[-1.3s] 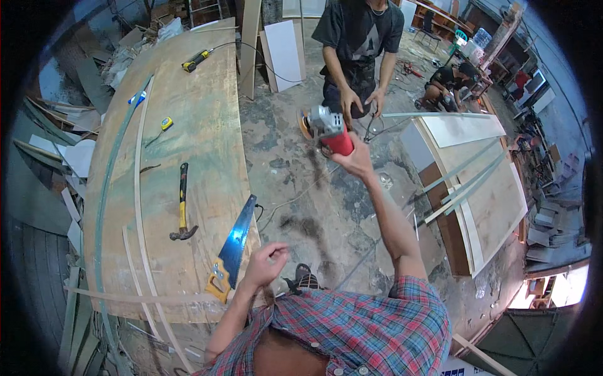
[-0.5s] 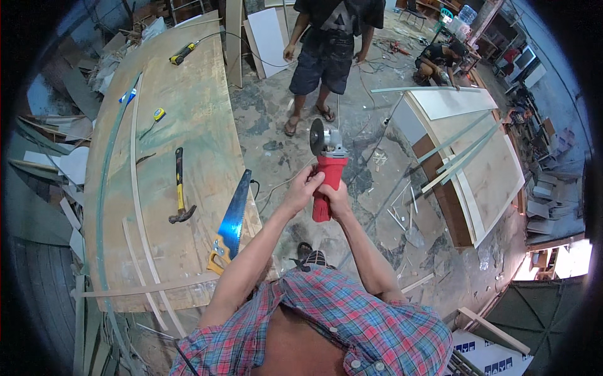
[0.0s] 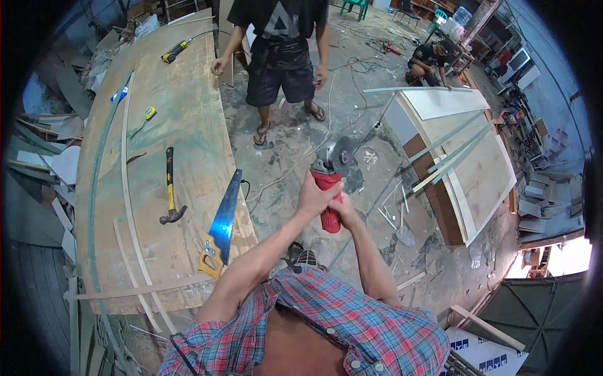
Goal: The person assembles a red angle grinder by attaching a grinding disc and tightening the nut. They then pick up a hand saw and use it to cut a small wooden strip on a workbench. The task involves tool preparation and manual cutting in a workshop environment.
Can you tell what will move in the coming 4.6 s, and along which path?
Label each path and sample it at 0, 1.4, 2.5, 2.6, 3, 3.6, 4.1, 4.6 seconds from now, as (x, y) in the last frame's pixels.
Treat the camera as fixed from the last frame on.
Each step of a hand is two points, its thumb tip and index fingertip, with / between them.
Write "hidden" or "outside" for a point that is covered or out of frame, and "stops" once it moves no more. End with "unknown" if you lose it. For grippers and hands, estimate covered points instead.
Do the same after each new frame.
red angle grinder: (328, 186) (339, 196) (337, 212) (337, 213) (339, 218) (322, 220) (324, 212) (323, 221)
grinding disc: (343, 153) (360, 168) (365, 189) (365, 191) (366, 197) (345, 196) (351, 199) (340, 188)
left hand: (340, 185)/(322, 170) (335, 174)/(348, 177) (346, 199)/(348, 198) (347, 200)/(348, 200) (347, 205)/(349, 206) (313, 197)/(334, 195) (321, 199)/(333, 200) (304, 195)/(328, 193)
right hand: (333, 199)/(324, 191) (363, 164)/(353, 148) (372, 173)/(358, 171) (372, 175)/(358, 173) (373, 180)/(358, 177) (369, 183)/(346, 167) (361, 172)/(338, 170) (354, 182)/(333, 165)

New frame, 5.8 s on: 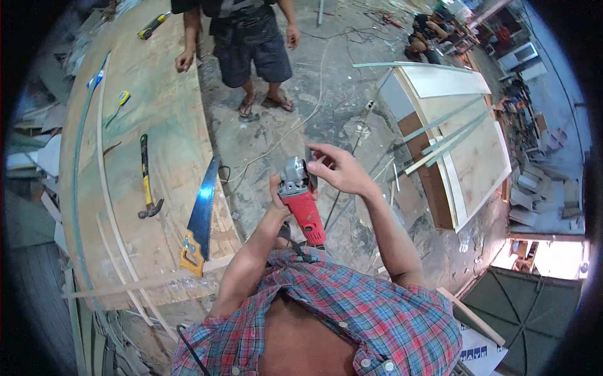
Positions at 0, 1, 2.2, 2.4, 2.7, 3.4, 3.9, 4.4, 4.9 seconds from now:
red angle grinder: (301, 203) (284, 215) (284, 217) (286, 218) (285, 218) (287, 218) (282, 218) (277, 219) (277, 220)
grinding disc: (310, 169) (279, 174) (280, 181) (286, 179) (285, 181) (310, 174) (304, 213) (298, 217) (303, 222)
dark inner flange washer: hidden hidden hidden hidden hidden (287, 181) (274, 181) (266, 185) (256, 193)
left hand: (267, 174)/(309, 174) (249, 181)/(294, 172) (249, 185)/(289, 184) (251, 186)/(294, 185) (249, 186)/(293, 184) (252, 188)/(293, 188) (247, 192)/(285, 189) (259, 192)/(275, 190) (236, 192)/(255, 183)
right hand: (310, 175)/(308, 146) (290, 181)/(287, 164) (288, 189)/(289, 174) (295, 185)/(294, 172) (300, 181)/(292, 169) (293, 189)/(296, 151) (304, 207)/(290, 196) (297, 218)/(280, 215) (304, 237)/(283, 217)

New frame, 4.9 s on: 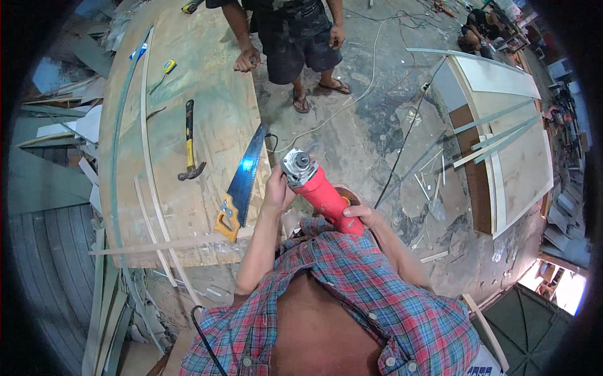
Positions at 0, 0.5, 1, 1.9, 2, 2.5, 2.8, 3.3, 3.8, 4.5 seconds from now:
red angle grinder: (320, 192) (319, 194) (331, 196) (324, 201) (324, 199) (332, 186) (337, 177) (305, 194) (278, 215) (302, 208)
grinding disc: (347, 197) (350, 200) (358, 187) (347, 163) (351, 164) (357, 159) (366, 139) (339, 156) (286, 170) (277, 175)
dark inner flange washer: (301, 162) (291, 166) (315, 164) (333, 168) (337, 170) (343, 168) (337, 157) (283, 178) (252, 199) (289, 181)
left hand: (281, 159)/(302, 151) (290, 175)/(281, 147) (321, 174)/(312, 153) (342, 186)/(326, 159) (346, 188)/(329, 158) (352, 187)/(336, 159) (344, 174)/(329, 144) (283, 189)/(277, 165) (248, 211)/(249, 187) (289, 193)/(288, 169)
right hand: (346, 213)/(327, 190) (346, 217)/(333, 186) (358, 189)/(345, 176) (338, 175)/(333, 138) (343, 178)/(339, 139) (353, 165)/(350, 128) (395, 124)/(353, 110) (366, 135)/(322, 130) (303, 138)/(265, 151) (271, 201)/(268, 148)

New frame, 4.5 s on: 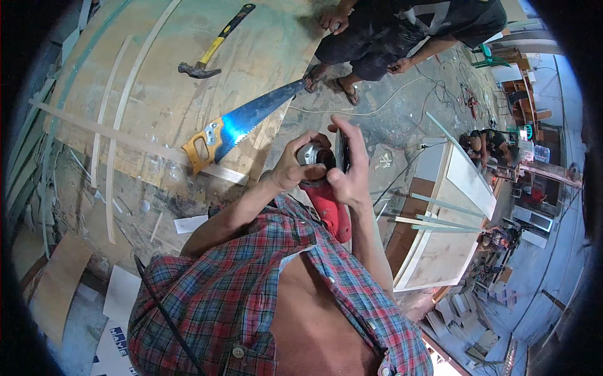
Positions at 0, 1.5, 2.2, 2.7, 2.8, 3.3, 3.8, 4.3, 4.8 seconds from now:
grinding disc: (342, 152) (312, 152) (309, 151) (306, 151) (306, 151) (306, 151) (307, 155) (355, 140) (328, 202)
dark inner flange washer: (325, 159) hidden hidden hidden hidden hidden hidden (305, 153) (308, 155)
left hand: (326, 171)/(326, 145) (281, 140)/(314, 133) (278, 132)/(310, 132) (275, 132)/(308, 132) (274, 132)/(307, 131) (272, 132)/(307, 131) (274, 133)/(307, 134) (277, 135)/(309, 140) (281, 137)/(310, 140)
right hand: (330, 175)/(339, 118) (329, 140)/(322, 124) (325, 140)/(321, 125) (321, 142)/(322, 128) (319, 142)/(322, 130) (318, 147)/(323, 139) (326, 152)/(328, 149) (368, 145)/(367, 143) (322, 168)/(325, 149)

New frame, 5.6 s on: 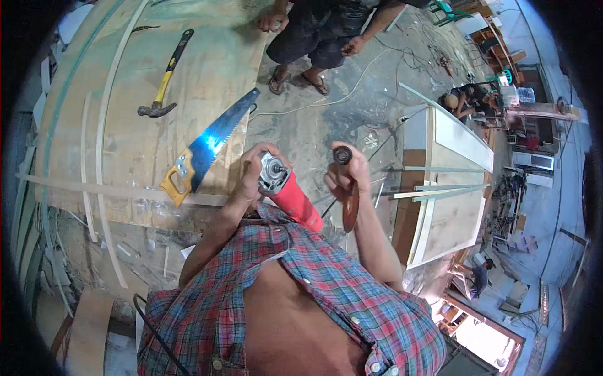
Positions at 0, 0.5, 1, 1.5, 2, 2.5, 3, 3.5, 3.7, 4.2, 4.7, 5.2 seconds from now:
grinding disc: (351, 206) (320, 200) (295, 206) (293, 205) (284, 174) (272, 166) (270, 165) (269, 163) (270, 167) (272, 165) (259, 155) (268, 165)
metal lock nut: hidden hidden hidden hidden hidden hidden hidden hidden hidden (290, 168) (313, 173) (302, 173)
dark inner flange washer: (342, 155) (303, 167) (282, 168) (276, 165) hidden hidden hidden hidden hidden hidden hidden hidden
left hand: (252, 160)/(276, 154) (264, 161)/(283, 155) (261, 155)/(279, 154) (252, 151)/(270, 150) (251, 152)/(271, 152) (242, 150)/(272, 146) (238, 150)/(271, 144) (235, 149)/(273, 143) (239, 149)/(275, 145) (241, 150)/(275, 149) (228, 147)/(258, 140) (239, 151)/(268, 148)
right hand: (356, 161)/(329, 147) (311, 162)/(298, 170) (292, 163)/(289, 162) (280, 173)/(281, 161) (295, 130)/(286, 137) (272, 125)/(272, 129) (272, 122)/(271, 128) (280, 153)/(280, 138) (276, 177)/(271, 153) (273, 177)/(275, 152) (310, 174)/(305, 155) (294, 182)/(291, 163)

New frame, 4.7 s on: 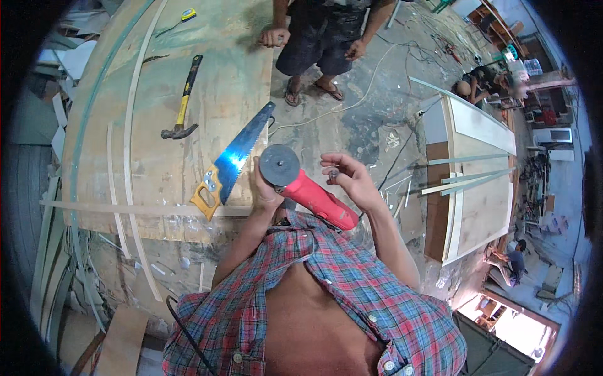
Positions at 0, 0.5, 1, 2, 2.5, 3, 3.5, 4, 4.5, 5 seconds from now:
red angle grinder: (307, 193) (312, 201) stops
grinding disc: (280, 164) (289, 172) (294, 176) (290, 171) stops
metal lock nut: (333, 174) (321, 174) (314, 179) (306, 174) (295, 172) stops
left hand: (250, 160)/(277, 150) (261, 163)/(288, 157) (277, 168)/(292, 164) (262, 162)/(292, 155) (268, 160)/(296, 155) stops
right hand: (329, 175)/(323, 158) (314, 183)/(309, 166) (301, 189)/(295, 163) (305, 185)/(304, 164) (294, 183)/(294, 162) (300, 179)/(296, 161) (297, 181)/(301, 162) (301, 177)/(302, 163) (312, 171)/(312, 166) (309, 170)/(307, 165)

